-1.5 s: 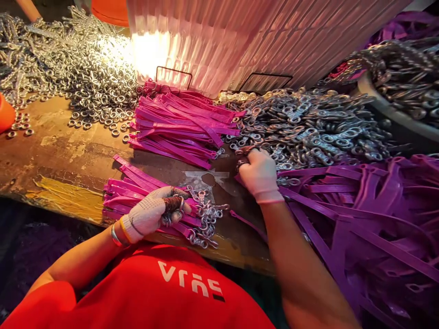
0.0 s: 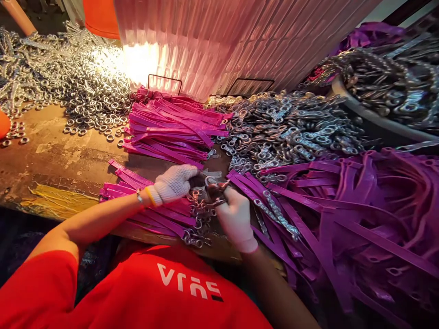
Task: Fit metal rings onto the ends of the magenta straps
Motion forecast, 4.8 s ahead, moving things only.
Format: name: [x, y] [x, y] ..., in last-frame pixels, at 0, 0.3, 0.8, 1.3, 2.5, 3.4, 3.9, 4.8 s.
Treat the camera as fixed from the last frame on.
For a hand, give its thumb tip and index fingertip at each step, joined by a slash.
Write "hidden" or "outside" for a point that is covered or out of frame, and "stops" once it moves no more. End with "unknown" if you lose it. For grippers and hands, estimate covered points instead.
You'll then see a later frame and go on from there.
magenta strap: hidden hidden [166, 170] [160, 181] hidden hidden hidden hidden
metal ring link: [212, 184] [218, 185] [190, 194] [186, 203] hidden hidden hidden hidden
metal ring link: hidden hidden hidden hidden [242, 159] [182, 204] [204, 203] [202, 205]
small metal rings: hidden hidden hidden hidden [161, 197] [159, 225] [161, 217] [172, 214]
left hand: [202, 183]/[199, 184] [206, 165]/[202, 159] [192, 191]/[182, 202] [182, 213]/[180, 218] [167, 188]/[172, 178] [177, 209]/[178, 196] [176, 205]/[182, 200] [173, 204]/[170, 218]
right hand: [209, 189]/[204, 192] [215, 187]/[206, 179] [199, 206]/[192, 198] [193, 214]/[187, 204] [245, 168]/[241, 168] [175, 212]/[176, 199] [176, 214]/[177, 206] [191, 212]/[180, 195]

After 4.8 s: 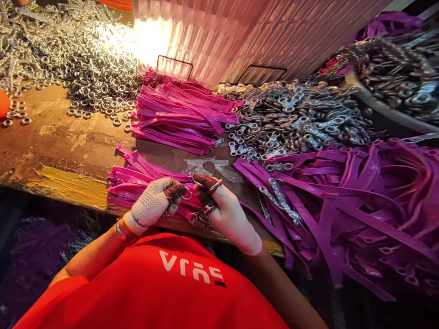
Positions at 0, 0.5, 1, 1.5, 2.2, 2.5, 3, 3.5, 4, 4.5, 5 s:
magenta strap: hidden hidden hidden [178, 143] [158, 184] [167, 206] [166, 208] [170, 211] [171, 213] hidden hidden
metal ring link: [214, 186] [198, 197] [205, 160] [197, 154] [182, 217] [173, 175] [181, 184] [187, 180] [192, 186] hidden hidden
small metal rings: [184, 195] hidden hidden hidden [131, 167] hidden hidden hidden hidden hidden [164, 186]
left hand: [185, 185]/[181, 199] [195, 196]/[186, 201] [183, 164]/[186, 168] [177, 167]/[181, 171] [139, 147]/[142, 146] [163, 165]/[157, 182] [172, 188]/[175, 193] [183, 185]/[178, 194] [172, 189]/[181, 193] [165, 153]/[174, 163] [172, 176]/[171, 172]
right hand: [202, 194]/[192, 177] [204, 201]/[200, 205] [203, 166]/[198, 164] [199, 162]/[197, 161] [183, 223]/[179, 229] [186, 181]/[174, 177] [190, 187]/[188, 195] [199, 193]/[189, 186] [199, 195]/[199, 194] [245, 154]/[242, 153] [230, 160]/[219, 150]

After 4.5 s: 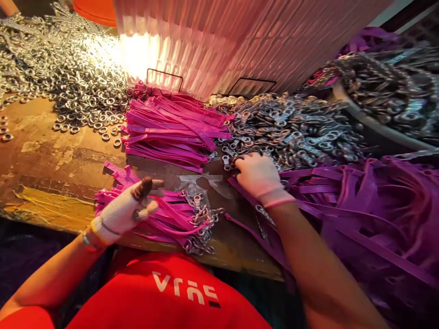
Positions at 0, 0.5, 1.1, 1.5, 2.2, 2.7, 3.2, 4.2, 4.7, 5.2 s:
magenta strap: hidden hidden hidden [171, 159] [164, 202] [149, 259] [153, 255] [161, 213] hidden hidden
metal ring link: [232, 163] [236, 172] [167, 225] [205, 168] [182, 257] [185, 206] [180, 210] [203, 224] hidden hidden
metal ring link: hidden hidden hidden hidden hidden hidden hidden hidden [221, 161] [201, 199]
small metal rings: hidden [155, 212] hidden hidden hidden hidden hidden hidden [170, 203] [170, 210]
left hand: [153, 180]/[165, 187] [163, 202]/[162, 195] [166, 223]/[163, 199] [168, 187]/[166, 178] [166, 173]/[166, 172] [170, 201]/[167, 213] unknown
right hand: [239, 171]/[236, 169] [224, 183]/[212, 171] [174, 229]/[175, 227] [196, 172]/[192, 171] [183, 266]/[183, 276] [198, 217]/[179, 200] [192, 220]/[185, 214] [207, 221]/[211, 220] [225, 168]/[225, 164] [185, 209]/[181, 192]

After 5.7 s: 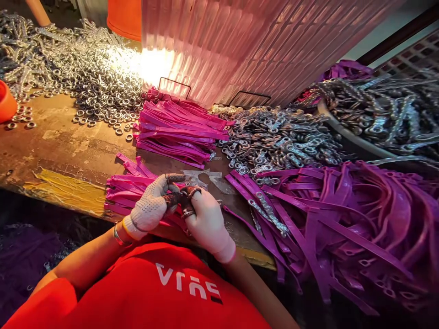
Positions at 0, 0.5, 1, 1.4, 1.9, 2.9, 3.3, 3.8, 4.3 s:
magenta strap: hidden [175, 150] [175, 177] [161, 206] [174, 232] [182, 231] [182, 231] [183, 229] hidden
metal ring link: [185, 195] [205, 150] [193, 218] [200, 233] [186, 210] [190, 202] [192, 204] [197, 209] hidden
small metal rings: [169, 198] [166, 193] [163, 188] hidden hidden hidden hidden hidden hidden
left hand: [184, 193]/[183, 179] [170, 164]/[171, 161] [177, 162]/[181, 166] [156, 164]/[163, 163] [189, 206]/[169, 221] [179, 211]/[182, 207] [185, 208]/[183, 213] [172, 205]/[179, 209] [183, 177]/[185, 168]
right hand: [186, 203]/[182, 197] [200, 155]/[197, 157] [195, 215]/[201, 227] [195, 237]/[183, 231] [192, 219]/[189, 221] [197, 209]/[193, 213] [203, 216]/[196, 212] [202, 216]/[203, 215] [233, 155]/[231, 155]

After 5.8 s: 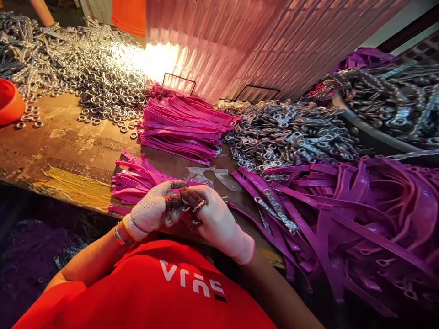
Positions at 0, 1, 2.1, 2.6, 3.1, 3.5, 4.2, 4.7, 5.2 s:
magenta strap: hidden [193, 142] [210, 148] [189, 178] [187, 178] [195, 183] [182, 190] [197, 191] [156, 180]
metal ring link: [188, 205] [226, 138] [239, 182] [195, 195] [193, 195] [189, 195] [192, 196] [203, 201] hidden
left hand: [190, 195]/[193, 190] [201, 132]/[205, 131] [216, 148]/[204, 155] [201, 192]/[185, 202] [191, 189]/[184, 196] [187, 194]/[181, 201] [184, 196]/[181, 203] [184, 209]/[187, 208] [145, 169]/[148, 167]
right hand: [194, 209]/[180, 194] [217, 142]/[212, 144] [226, 187]/[214, 173] [207, 204]/[201, 208] [201, 202]/[196, 206] [197, 201]/[196, 205] [204, 206]/[197, 202] [210, 211]/[206, 213] [169, 211]/[171, 182]

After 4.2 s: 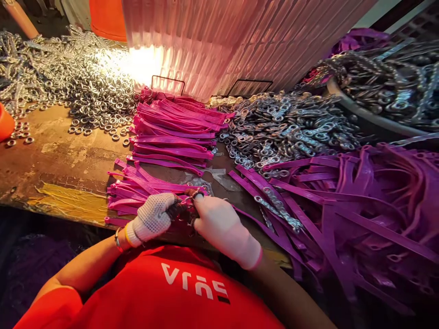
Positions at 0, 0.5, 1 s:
magenta strap: [178, 197] [193, 197] [152, 188]
metal ring link: [189, 203] [201, 207] hidden
left hand: [180, 204]/[179, 211] [181, 218]/[184, 216] [140, 177]/[143, 175]
right hand: [202, 213]/[195, 208] [208, 217]/[205, 219] [168, 219]/[167, 188]

